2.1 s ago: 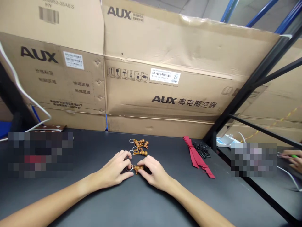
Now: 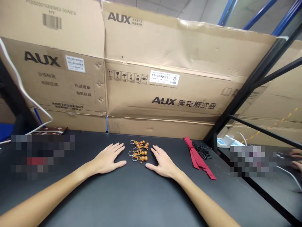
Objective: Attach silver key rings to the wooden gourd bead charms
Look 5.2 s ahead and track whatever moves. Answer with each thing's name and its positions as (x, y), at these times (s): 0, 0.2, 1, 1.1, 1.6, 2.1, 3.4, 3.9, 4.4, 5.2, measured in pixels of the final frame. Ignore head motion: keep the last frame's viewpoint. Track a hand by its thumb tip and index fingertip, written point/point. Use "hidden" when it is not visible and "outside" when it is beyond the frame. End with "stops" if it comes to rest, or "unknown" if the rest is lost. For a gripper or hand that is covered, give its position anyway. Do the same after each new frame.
wooden gourd bead charm: (143, 158) (143, 158) (143, 158) (143, 158) (143, 158) (142, 165) (143, 168) stops
silver key ring: (134, 158) (134, 158) (134, 158) (134, 158) (134, 158) (134, 164) (131, 171) stops

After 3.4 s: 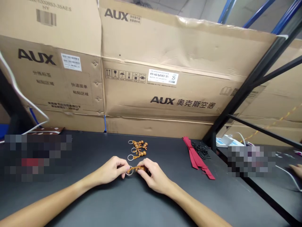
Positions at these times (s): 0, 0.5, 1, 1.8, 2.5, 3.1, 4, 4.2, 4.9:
wooden gourd bead charm: (141, 168) (139, 168) (140, 171) (140, 170) (138, 177) (137, 173) stops
left hand: (130, 167)/(126, 176) (132, 171)/(128, 180) (133, 167)/(129, 177) (131, 169)/(125, 179) (132, 167)/(126, 177) (133, 171)/(133, 173) (131, 172)/(131, 174) (130, 169)/(130, 175) (131, 172)/(132, 173)
right hand: (139, 170)/(138, 171) (139, 169)/(137, 169) (137, 173)/(133, 173) (138, 172)/(135, 171) (137, 178)/(133, 178) (137, 174)/(134, 172) (137, 175)/(135, 173) stops

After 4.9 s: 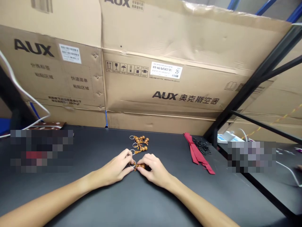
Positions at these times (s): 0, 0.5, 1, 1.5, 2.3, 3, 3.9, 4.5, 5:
wooden gourd bead charm: (141, 166) (139, 168) (141, 166) (141, 164) (143, 159) (153, 149) stops
silver key ring: (133, 164) (133, 164) (133, 165) (134, 166) (133, 165) hidden (121, 148) stops
wooden gourd bead charm: (143, 149) (143, 149) (143, 149) (143, 149) (143, 149) (143, 149) (141, 167) (144, 166) (144, 166)
silver key ring: (132, 152) (132, 152) (132, 152) (132, 152) (132, 152) (132, 152) (131, 165) stops
left hand: (132, 166)/(133, 167) (133, 166)/(133, 168) (132, 167)/(133, 168) (132, 167)/(133, 170) (131, 165)/(131, 170) (125, 154)/(126, 152) (132, 167)/(132, 168) stops
right hand: (139, 168)/(138, 167) (137, 169)/(137, 169) (140, 165)/(139, 167) (140, 164)/(140, 165) (144, 159)/(143, 160) (154, 149)/(153, 149) (139, 168)/(138, 170) (140, 166)/(139, 167) (140, 166)/(140, 167)

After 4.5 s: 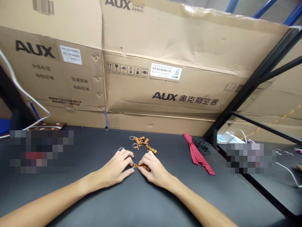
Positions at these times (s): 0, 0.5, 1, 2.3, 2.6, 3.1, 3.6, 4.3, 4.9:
wooden gourd bead charm: (144, 167) (144, 167) (144, 170) (151, 156) (158, 154) stops
silver key ring: (132, 165) (132, 165) (132, 167) (125, 155) (123, 154) (120, 152) (118, 150) stops
wooden gourd bead charm: (140, 144) (140, 144) (140, 144) (140, 144) (140, 144) (140, 144) (142, 166) stops
silver key ring: (135, 146) (135, 146) (135, 146) (135, 146) (135, 146) (135, 146) (138, 169) (132, 164) (132, 165)
wooden gourd charm with ring: (146, 141) (146, 141) (146, 141) (146, 141) (146, 141) (146, 141) (139, 150) (140, 154) (139, 149)
left hand: (132, 168)/(131, 169) (132, 167)/(131, 169) (132, 167)/(131, 169) (126, 157)/(127, 157) (126, 164)/(129, 152) (131, 159)/(136, 149) (131, 180)/(139, 177) (130, 169)/(132, 170) (130, 170)/(132, 172)
right hand: (140, 167)/(139, 168) (140, 167)/(140, 168) (139, 169)/(139, 170) (147, 155)/(144, 149) (150, 155)/(145, 149) (146, 157)/(144, 149) (145, 165)/(137, 161) (141, 170)/(140, 164) (138, 174)/(139, 159)

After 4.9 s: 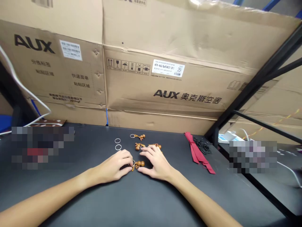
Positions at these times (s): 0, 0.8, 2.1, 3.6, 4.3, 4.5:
right hand: (138, 171)/(139, 156) (140, 163)/(140, 164) (142, 160)/(140, 162) (139, 165)/(138, 165) (141, 160)/(140, 162) (139, 165)/(138, 166)

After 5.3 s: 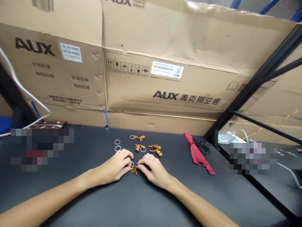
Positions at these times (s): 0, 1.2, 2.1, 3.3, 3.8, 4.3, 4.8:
wooden gourd bead charm: (135, 170) (138, 166) (147, 155) hidden (153, 151) stops
silver key ring: (132, 165) (132, 166) (122, 152) (119, 148) stops
wooden gourd charm with ring: (139, 148) (139, 148) (139, 148) (138, 155) (138, 157) (139, 161) (136, 167)
left hand: (130, 166)/(130, 169) (130, 165)/(130, 171) (120, 148)/(118, 150) (131, 165)/(137, 162) (130, 164)/(138, 160) (128, 165)/(140, 167) (130, 163)/(130, 167)
right hand: (139, 166)/(138, 167) (141, 160)/(141, 164) (150, 152)/(150, 154) (141, 170)/(139, 169) (140, 168)/(133, 169) (143, 169)/(134, 175) (139, 172)/(139, 169)

